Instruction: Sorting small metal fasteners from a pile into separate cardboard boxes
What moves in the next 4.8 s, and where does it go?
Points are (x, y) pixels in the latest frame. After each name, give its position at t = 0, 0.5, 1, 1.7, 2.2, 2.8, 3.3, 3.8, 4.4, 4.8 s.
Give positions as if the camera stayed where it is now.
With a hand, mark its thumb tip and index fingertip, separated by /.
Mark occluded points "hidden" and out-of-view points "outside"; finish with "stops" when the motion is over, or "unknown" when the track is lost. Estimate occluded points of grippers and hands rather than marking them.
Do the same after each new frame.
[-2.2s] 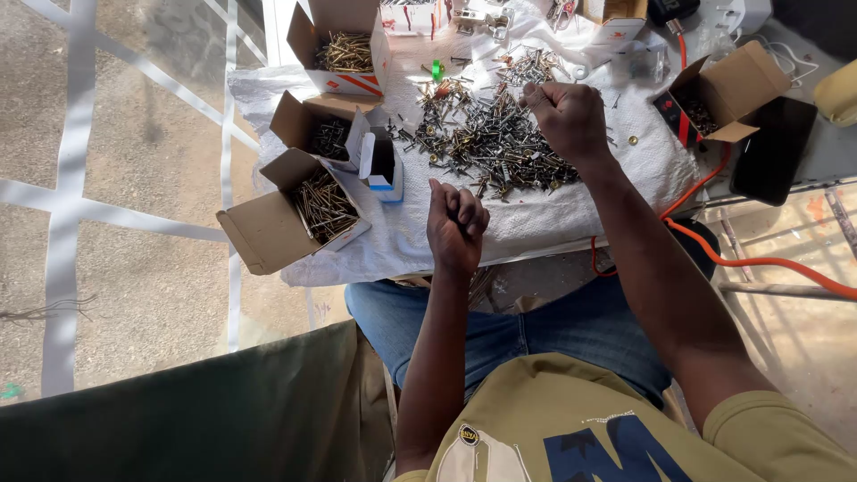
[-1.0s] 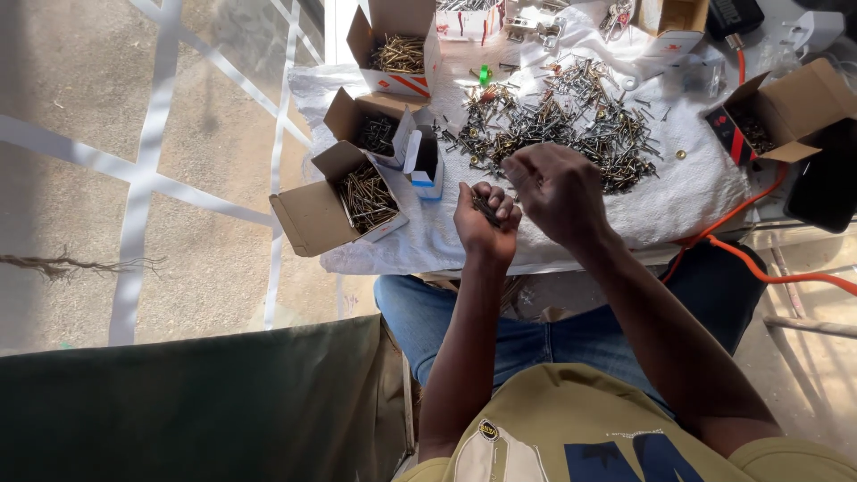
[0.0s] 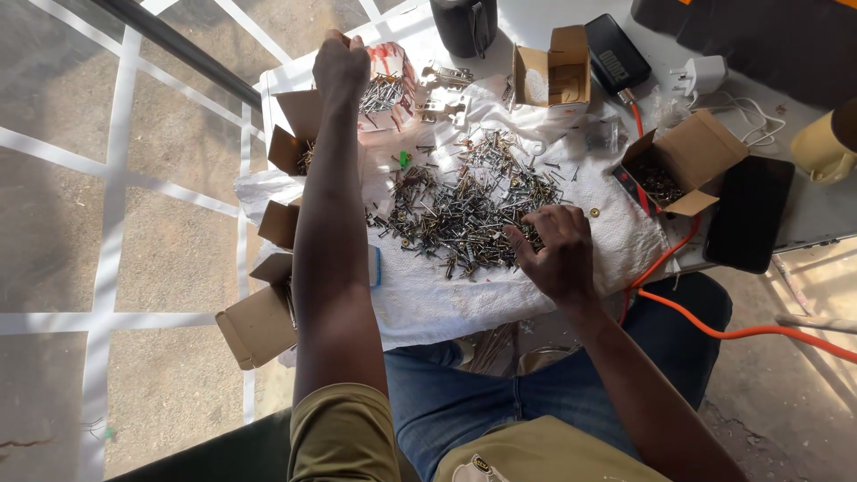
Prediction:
pile of mixed metal fasteners: (469, 210) (469, 210) (485, 218) (486, 212) (468, 210) stops
left hand: (357, 39)/(356, 48) (502, 119)/(496, 126) (465, 199)/(462, 195) (479, 227)/(477, 215) (439, 235)/(434, 235) (476, 218)/(475, 213) (494, 229)/(508, 198) (478, 303)/(423, 237) (451, 309)/(429, 293) (460, 299)/(450, 295)
right hand: (508, 229)/(526, 221) (519, 226)/(529, 227) (544, 215)/(552, 230) (557, 209)/(560, 227) (554, 209)/(557, 227) (551, 209)/(553, 227) (552, 209)/(557, 232) (547, 212)/(550, 227) (478, 282)/(472, 275) (482, 278)/(483, 273)

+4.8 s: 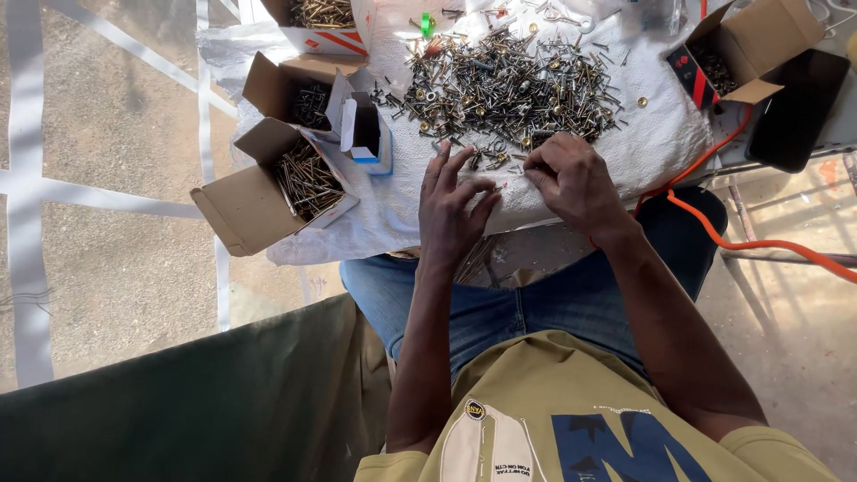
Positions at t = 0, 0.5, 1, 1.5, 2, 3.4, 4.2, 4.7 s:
handful of small dark screws: hidden hidden hidden (481, 206) (475, 209) (454, 208) stops
left hand: (502, 191)/(492, 186) (482, 176)/(478, 174) (471, 162)/(463, 147) (469, 174)/(496, 164) (455, 185)/(477, 175) (435, 182)/(457, 168) stops
right hand: (525, 170)/(527, 164) (522, 155)/(525, 157) (520, 174)/(520, 170) (485, 187)/(483, 181) (477, 145)/(471, 137) (469, 157)/(466, 152) (477, 143)/(484, 140) (519, 149)/(518, 138)

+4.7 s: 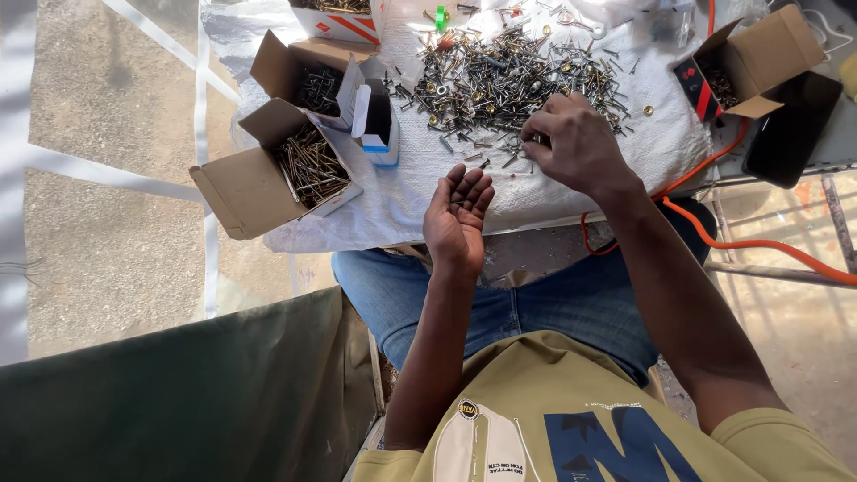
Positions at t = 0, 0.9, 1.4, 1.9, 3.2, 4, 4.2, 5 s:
handful of small dark screws: (461, 205) (462, 205) (460, 204) (466, 189) (475, 185) stops
left hand: (441, 182)/(463, 170) (443, 179)/(464, 169) (442, 180)/(463, 170) (441, 165)/(474, 157) (459, 159)/(485, 154) (456, 159)/(480, 159) stops
right hand: (528, 148)/(528, 137) (528, 150)/(529, 143) (521, 150)/(527, 149) (535, 153)/(539, 140) (535, 161)/(541, 171) (557, 160)/(557, 161) (557, 159)/(558, 165) (524, 136)/(522, 130)

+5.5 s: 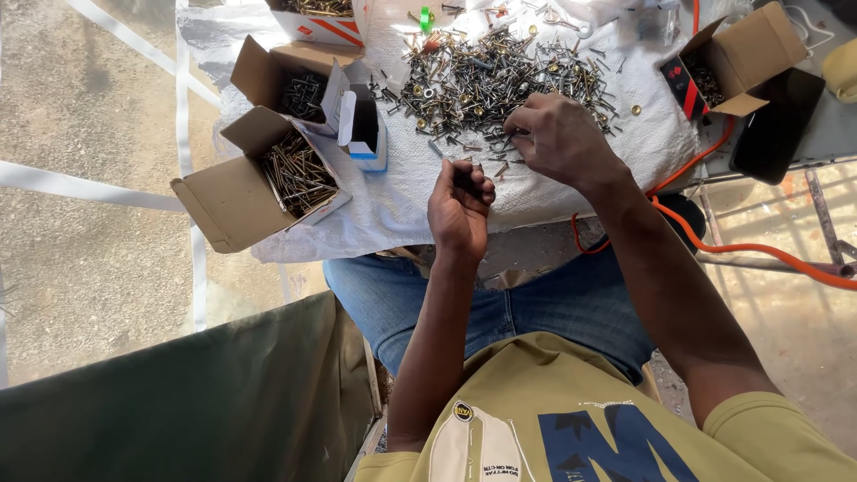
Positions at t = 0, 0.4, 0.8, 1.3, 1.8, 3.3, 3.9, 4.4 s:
right hand: (516, 141)/(511, 135) (514, 148)/(514, 137) (504, 145)/(517, 143) (505, 144)/(510, 148) (487, 150)/(491, 149) (495, 149)/(499, 155) (471, 176)/(473, 172) (562, 121)/(566, 116)

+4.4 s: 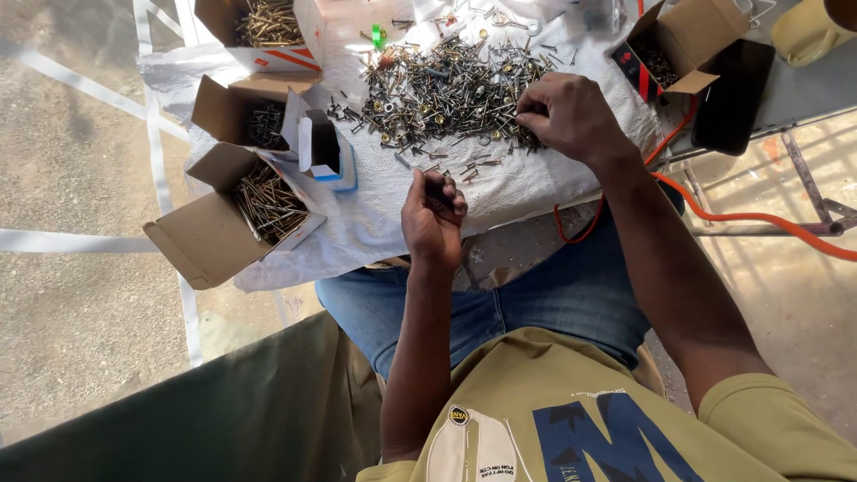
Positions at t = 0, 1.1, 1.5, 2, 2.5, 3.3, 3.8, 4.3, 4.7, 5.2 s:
handful of small dark screws: (437, 197) (442, 198) (471, 188) (486, 188) (486, 188) (491, 181) stops
left hand: (414, 173)/(438, 180) (421, 171)/(442, 183) (455, 153)/(478, 174) (471, 157)/(493, 175) (472, 157)/(495, 174) (471, 159)/(501, 161) (467, 160)/(504, 153) stops
right hand: (519, 120)/(523, 114) (547, 141)/(545, 127) (553, 130)/(553, 122) (552, 114)/(559, 104) (556, 148)/(556, 132) (533, 136)/(530, 133) (555, 151)/(559, 141) (565, 140)/(564, 125) (563, 133)/(565, 123) (555, 141)/(555, 127)

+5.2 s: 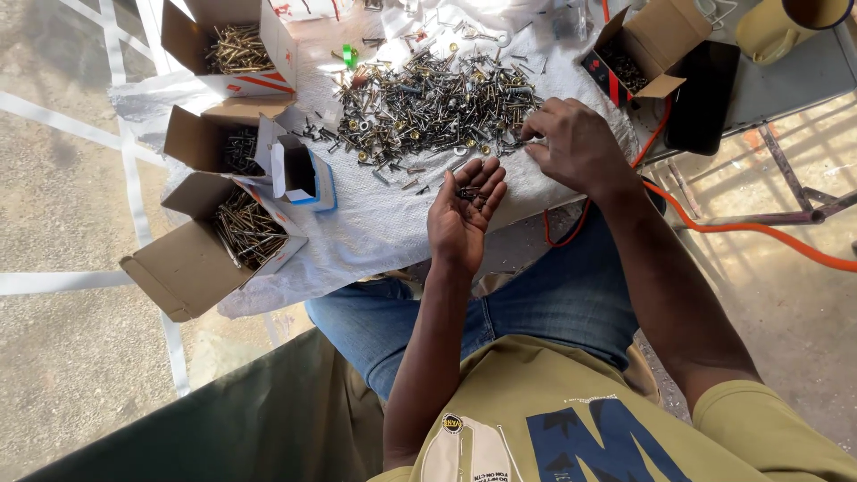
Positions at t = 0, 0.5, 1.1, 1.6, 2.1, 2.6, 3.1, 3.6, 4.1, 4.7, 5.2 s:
right hand: (529, 150)/(528, 136) (519, 143)/(523, 139) (517, 144)/(519, 138) (499, 158)/(507, 145) (502, 144)/(503, 141) (488, 158)/(484, 157) (512, 156)/(517, 146) (516, 142)/(519, 139) (523, 158)/(529, 148) (472, 179)/(467, 178) (474, 193)/(479, 188)

